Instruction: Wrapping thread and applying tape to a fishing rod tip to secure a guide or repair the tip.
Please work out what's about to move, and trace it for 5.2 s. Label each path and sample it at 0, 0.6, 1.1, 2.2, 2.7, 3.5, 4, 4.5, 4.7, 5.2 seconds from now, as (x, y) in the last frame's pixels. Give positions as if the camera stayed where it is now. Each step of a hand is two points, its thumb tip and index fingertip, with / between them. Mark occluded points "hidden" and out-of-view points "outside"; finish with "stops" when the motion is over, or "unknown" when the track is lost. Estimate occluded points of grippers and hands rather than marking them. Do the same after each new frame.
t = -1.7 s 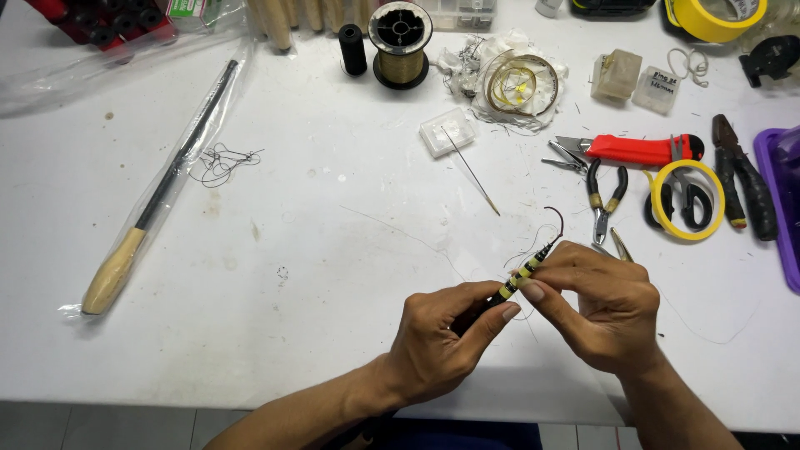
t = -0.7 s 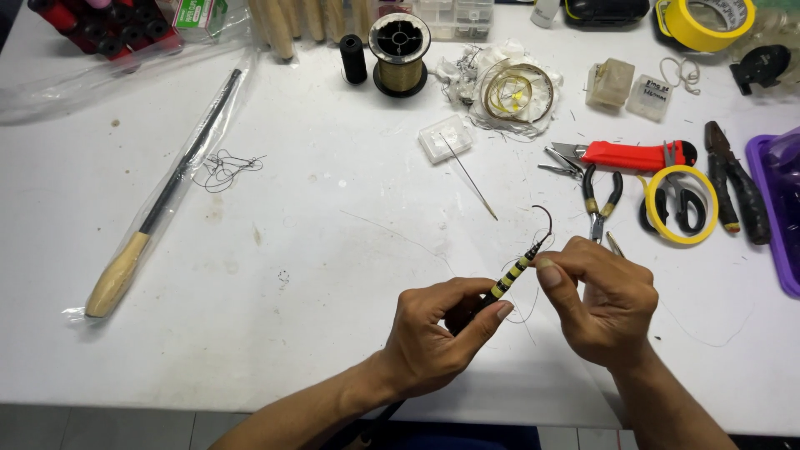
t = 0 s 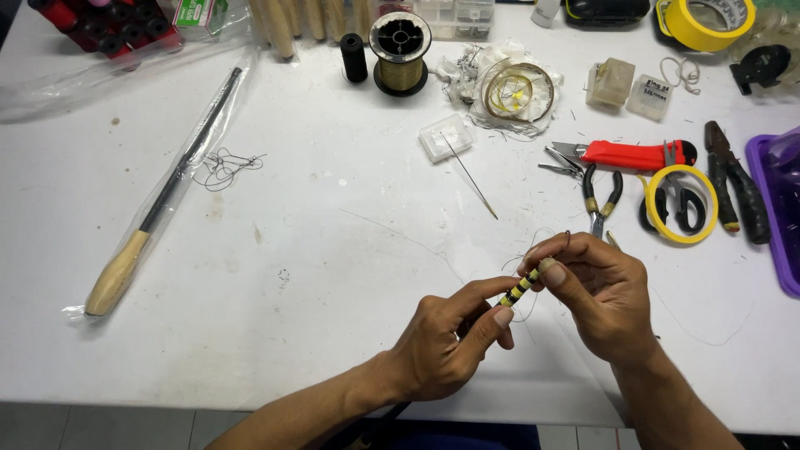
black fishing rod with yellow bands: (504, 302) (498, 283) (481, 274) (449, 278) (447, 286) (465, 262) (471, 276) (482, 278) (485, 283) (498, 296)
thin yellow tape roll: (681, 204) (681, 204) (679, 206) (551, 277) (536, 286) (539, 268) (544, 264) (539, 267) (538, 268) (533, 271)
left hand: (504, 316)/(520, 284) (506, 298)/(486, 314) (487, 288)/(483, 293) (465, 275)/(463, 250) (464, 275)/(461, 246) (465, 276)/(473, 244) (476, 288)/(478, 256) (479, 285)/(485, 295) (477, 285)/(494, 303) (488, 295)/(501, 327)
right hand: (545, 268)/(534, 261) (519, 264)/(509, 263) (724, 207)/(683, 211) (578, 298)/(571, 285) (552, 309)/(549, 299) (537, 282)/(536, 281) (527, 272)/(542, 295) (525, 280)/(534, 303) (524, 283)/(534, 307) (522, 285)/(537, 313)

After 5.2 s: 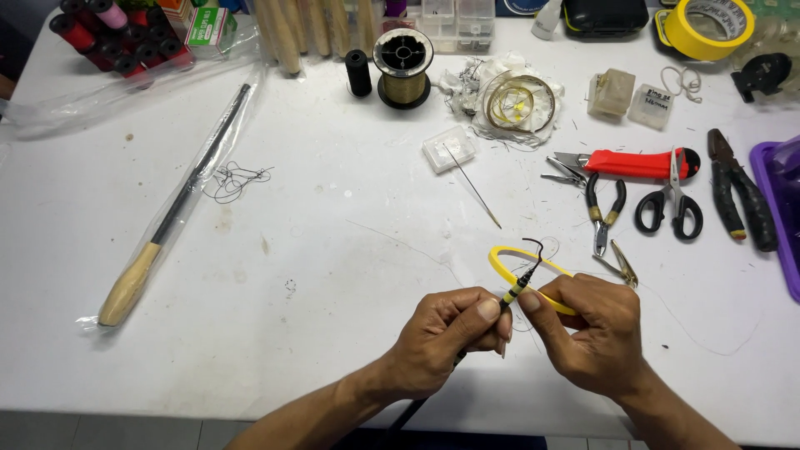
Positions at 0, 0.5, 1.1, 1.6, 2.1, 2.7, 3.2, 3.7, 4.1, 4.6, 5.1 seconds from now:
black fishing rod with yellow bands: (502, 305) (488, 290) (479, 307) (477, 312) (467, 307) (464, 306) (469, 307) (473, 306) (468, 307) (462, 301) (459, 300)
thin yellow tape roll: (538, 280) (528, 289) (535, 300) (534, 301) (500, 323) (474, 309) (498, 324) (504, 325) (500, 322) (499, 313) (532, 260)
black-handled scissors: (671, 195) (671, 195) (671, 195) (671, 195) (668, 201) (640, 212) (573, 291) (542, 304) (670, 200) (668, 208) (668, 208)
left hand: (493, 305)/(506, 337) (491, 298)/(499, 325) (499, 316)/(479, 312) (501, 315)/(491, 302) (492, 314)/(491, 308) (493, 312)/(492, 312) (498, 314)/(498, 307) (502, 312)/(502, 307) (499, 311)/(499, 307) (493, 303)/(493, 301) (487, 300)/(482, 272)
right hand: (526, 294)/(542, 322) (535, 310)/(534, 331) (526, 313)/(536, 340) (526, 317)/(536, 341) (651, 215)/(675, 202) (663, 259)/(646, 182) (633, 324)/(579, 264) (629, 291)/(608, 296) (662, 239)/(677, 186) (611, 223)/(616, 197) (560, 297)/(553, 278)

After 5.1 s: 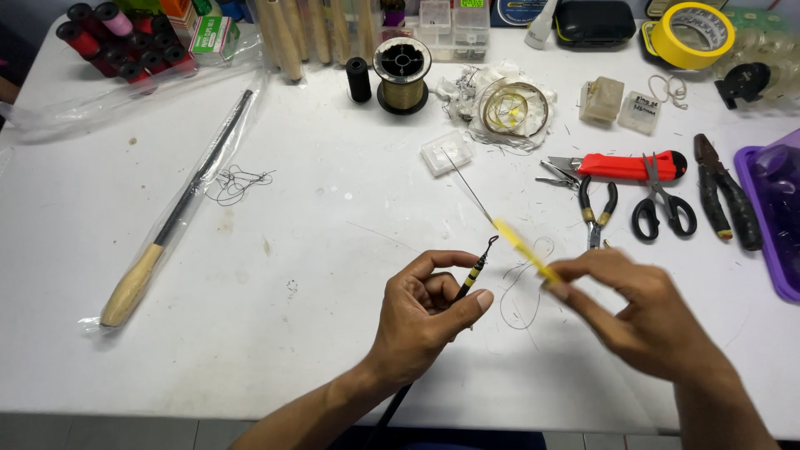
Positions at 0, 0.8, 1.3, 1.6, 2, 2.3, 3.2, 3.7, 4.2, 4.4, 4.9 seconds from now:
black fishing rod with yellow bands: (460, 295) (450, 324) (448, 339) (450, 339) (481, 318) (482, 336) (493, 337) (499, 333) (504, 333) (507, 331) (515, 331)
thin yellow tape roll: (530, 256) (669, 186) stops
left hand: (487, 294)/(482, 269) (447, 268)/(468, 258) (453, 264)/(477, 253) (485, 287)/(480, 294) (497, 331)/(484, 347) (507, 354)/(493, 332) (503, 354)/(503, 336) (513, 340)/(517, 327) (519, 340)/(531, 326) stops
right hand: (557, 293)/(550, 274) (512, 292)/(494, 269) (479, 281)/(473, 286) (498, 266)/(503, 276) (523, 261)/(529, 273) (559, 249)/(565, 260) (538, 304)/(534, 292) (542, 306)/(531, 296) (537, 319)/(526, 309) (535, 320)/(525, 309) (532, 323)/(522, 314)

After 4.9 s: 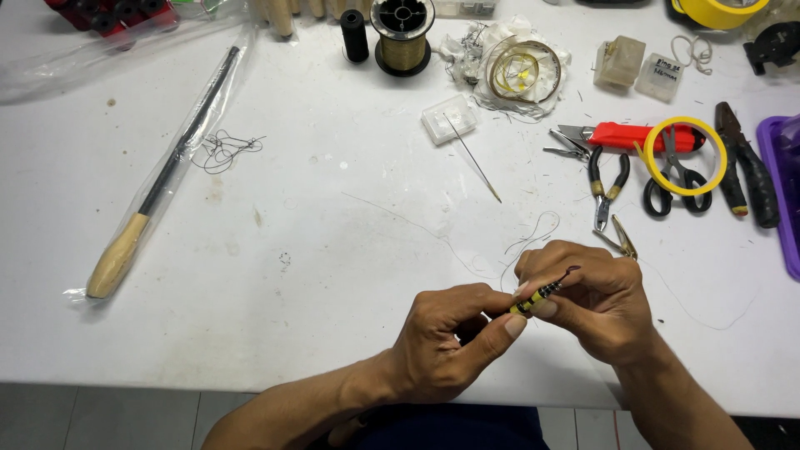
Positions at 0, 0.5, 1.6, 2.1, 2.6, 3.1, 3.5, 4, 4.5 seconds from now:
black fishing rod with yellow bands: (512, 311) (491, 323) (492, 328) (499, 325) (490, 328) (493, 320) (484, 322) (515, 236) (486, 214)
left hand: (516, 321)/(531, 307) (517, 319)/(522, 307) (512, 314)/(512, 309) (512, 311)/(515, 295) (513, 314)/(512, 305) (509, 320)/(517, 292) (481, 282)/(521, 287) (521, 247)/(517, 243) (489, 223)/(488, 230)
right hand: (531, 303)/(520, 294) (529, 305)/(519, 293) (527, 308)/(518, 293) (527, 307)/(521, 294) (527, 305)/(518, 293) (545, 290)/(531, 284) (556, 265)/(544, 261) (546, 206)/(534, 200) (639, 160)/(662, 158)

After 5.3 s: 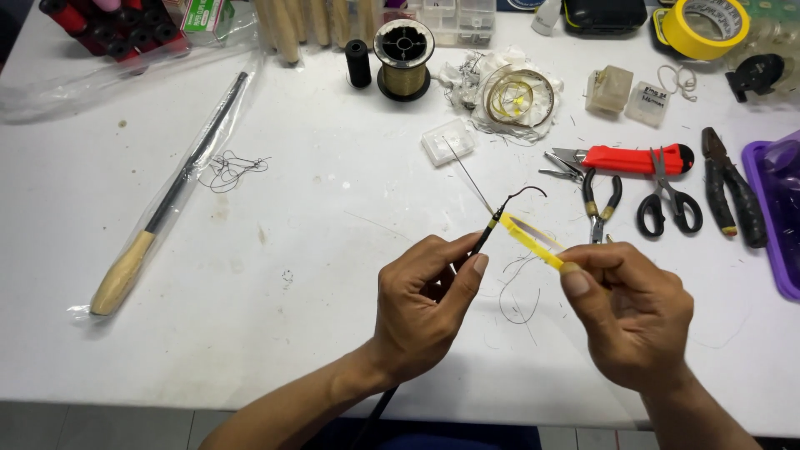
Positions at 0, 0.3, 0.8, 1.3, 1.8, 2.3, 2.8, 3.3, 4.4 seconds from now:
black fishing rod with yellow bands: (474, 249) (476, 258) (478, 259) (482, 252) (493, 269) (490, 267) (505, 278) (509, 282) (524, 295)
thin yellow tape roll: (550, 251) (543, 265) (542, 262) (543, 260) (553, 251) (556, 256) (548, 258) (548, 259) (496, 268)
left hand: (480, 261)/(485, 235) (482, 267)/(481, 228) (486, 269)/(484, 234) (482, 268)/(485, 234) (487, 281)/(501, 250) (499, 284)/(486, 271) (494, 283)/(510, 289) (504, 291)/(519, 299) (513, 294)/(535, 329)
right hand: (575, 272)/(565, 262) (553, 282)/(543, 273) (553, 278)/(544, 270) (553, 275)/(547, 267) (542, 263)/(546, 269) (546, 271)/(553, 280) (537, 275)/(544, 290) (547, 280)/(550, 292) (544, 293)/(522, 272)

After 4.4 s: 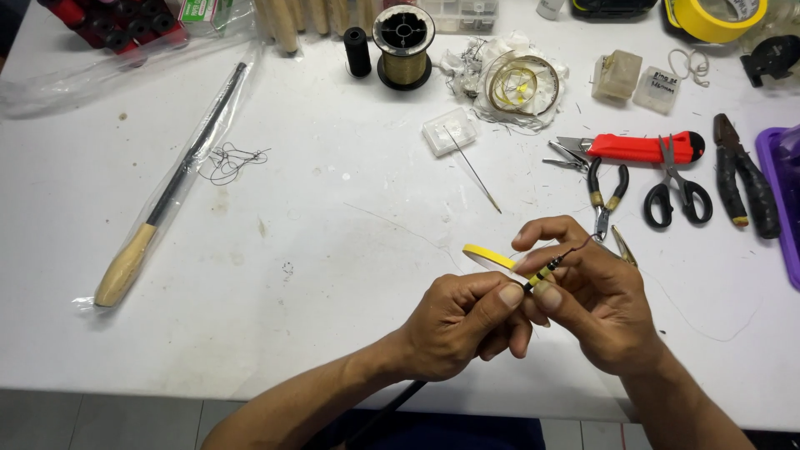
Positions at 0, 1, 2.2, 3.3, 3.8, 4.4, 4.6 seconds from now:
black fishing rod with yellow bands: (526, 289) (517, 288) (480, 273) (455, 265) (454, 268) (460, 270) (463, 270)
thin yellow tape roll: (498, 261) (500, 271) (536, 289) (486, 282) (497, 279) (504, 277) (507, 280)
black-handled scissors: (672, 180) (672, 180) (672, 180) (668, 178) (649, 215) (554, 256) (553, 254)
left hand: (514, 288)/(538, 323) (524, 306)/(512, 304) (501, 273)/(492, 277) (476, 263)/(478, 257) (481, 267)/(486, 258) (485, 268)/(486, 257) (487, 269)/(489, 259)
right hand: (546, 287)/(524, 266) (529, 288)/(516, 274) (541, 294)/(517, 268) (659, 207)/(688, 173) (666, 269)/(651, 187) (599, 267)/(548, 227) (598, 270)/(546, 231)

